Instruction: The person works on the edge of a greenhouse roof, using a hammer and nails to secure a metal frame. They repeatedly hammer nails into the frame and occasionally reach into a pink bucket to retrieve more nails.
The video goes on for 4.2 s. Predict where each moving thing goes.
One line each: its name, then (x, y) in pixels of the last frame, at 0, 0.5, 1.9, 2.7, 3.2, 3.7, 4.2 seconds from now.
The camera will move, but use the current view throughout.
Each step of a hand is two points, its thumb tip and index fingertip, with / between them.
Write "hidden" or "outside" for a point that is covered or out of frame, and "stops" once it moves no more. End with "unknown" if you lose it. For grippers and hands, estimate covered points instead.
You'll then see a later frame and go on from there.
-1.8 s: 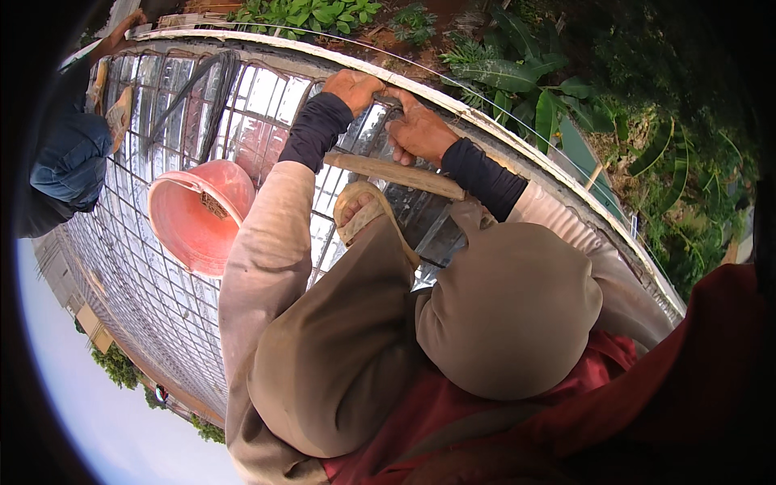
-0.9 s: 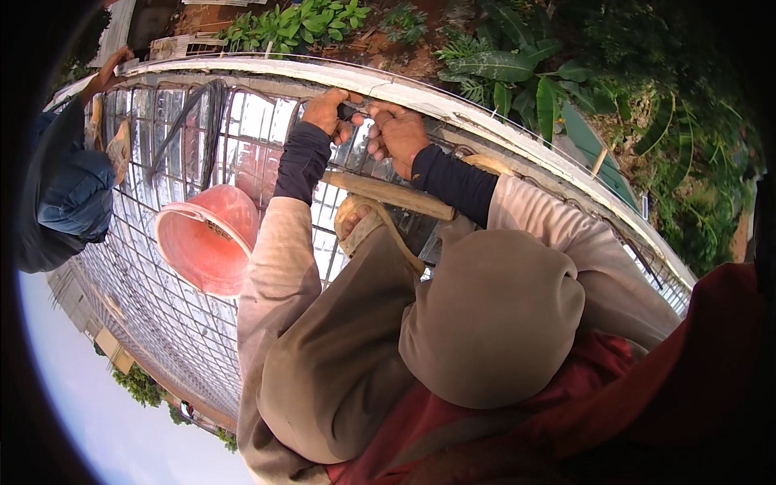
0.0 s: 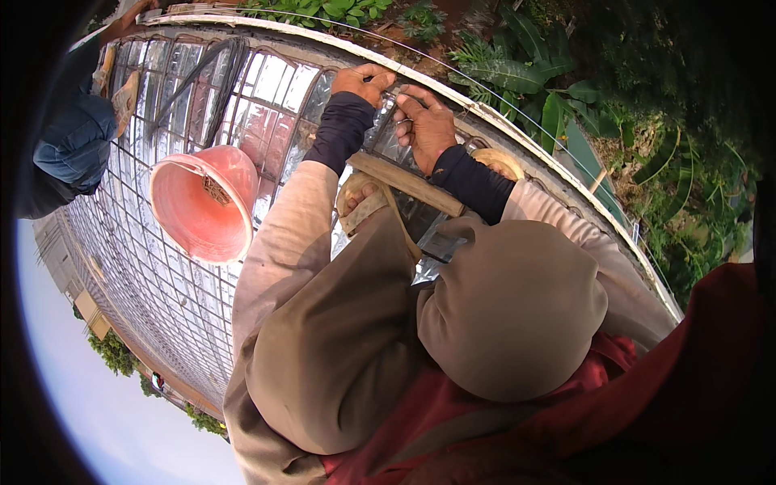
left hand: (391, 77)/(389, 79) (393, 100)/(387, 97) (368, 74)/(374, 70) (413, 106)/(401, 93) (420, 94)/(402, 94) (380, 96)/(374, 97) (388, 88)/(378, 76)
right hand: (401, 96)/(400, 94) (399, 119)/(393, 114) (395, 105)/(405, 87) (465, 153)/(447, 136) (502, 126)/(502, 89) (486, 122)/(494, 77) (487, 122)/(492, 79)

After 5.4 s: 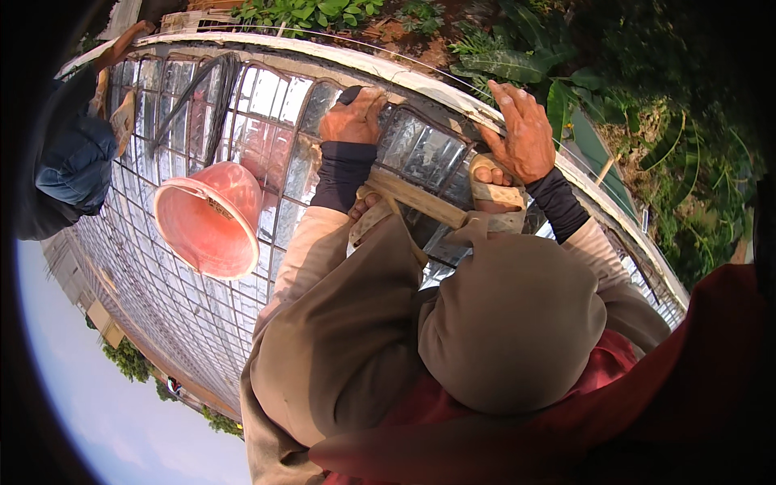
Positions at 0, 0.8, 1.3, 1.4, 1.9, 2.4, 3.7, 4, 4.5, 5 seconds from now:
left hand: (383, 99)/(378, 91) (394, 100)/(387, 94) (395, 97)/(379, 91) (389, 101)/(377, 89) (345, 137)/(332, 114) (328, 171)/(323, 158) outside unknown
right hand: (488, 126)/(495, 81) (483, 126)/(491, 81) (482, 128)/(492, 83) (482, 126)/(485, 88) (434, 63)/(431, 59) (422, 63)/(424, 64) outside unknown

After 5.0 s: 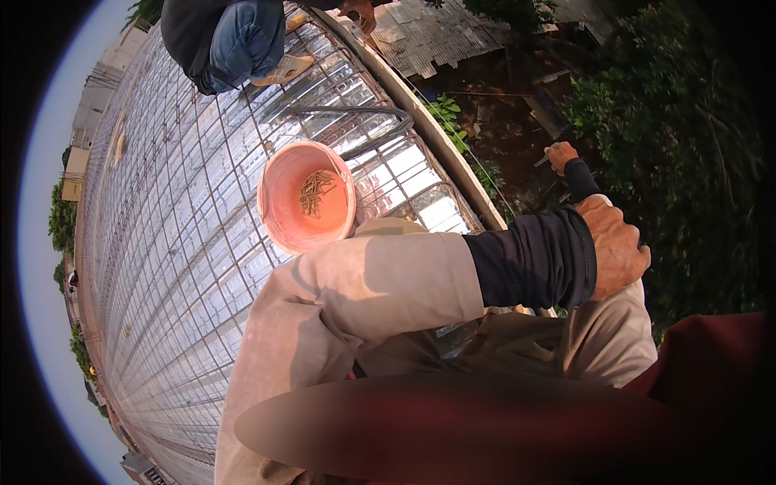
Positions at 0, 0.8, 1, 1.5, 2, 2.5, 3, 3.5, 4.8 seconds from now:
left hand: (614, 273)/(629, 252) (612, 274)/(626, 255) (610, 269)/(621, 252) (609, 268)/(621, 254) (609, 271)/(613, 256) (609, 261)/(614, 245) (601, 268)/(613, 256) (602, 256)/(618, 250) (625, 332)/(626, 317)
right hand: (546, 155)/(545, 153) (516, 149)/(510, 136) (513, 148)/(509, 136) (509, 136)/(508, 134) (454, 160)/(464, 134) (462, 167)/(468, 144) (482, 129)/(495, 141) (468, 119)/(474, 128) (509, 100)/(506, 104)

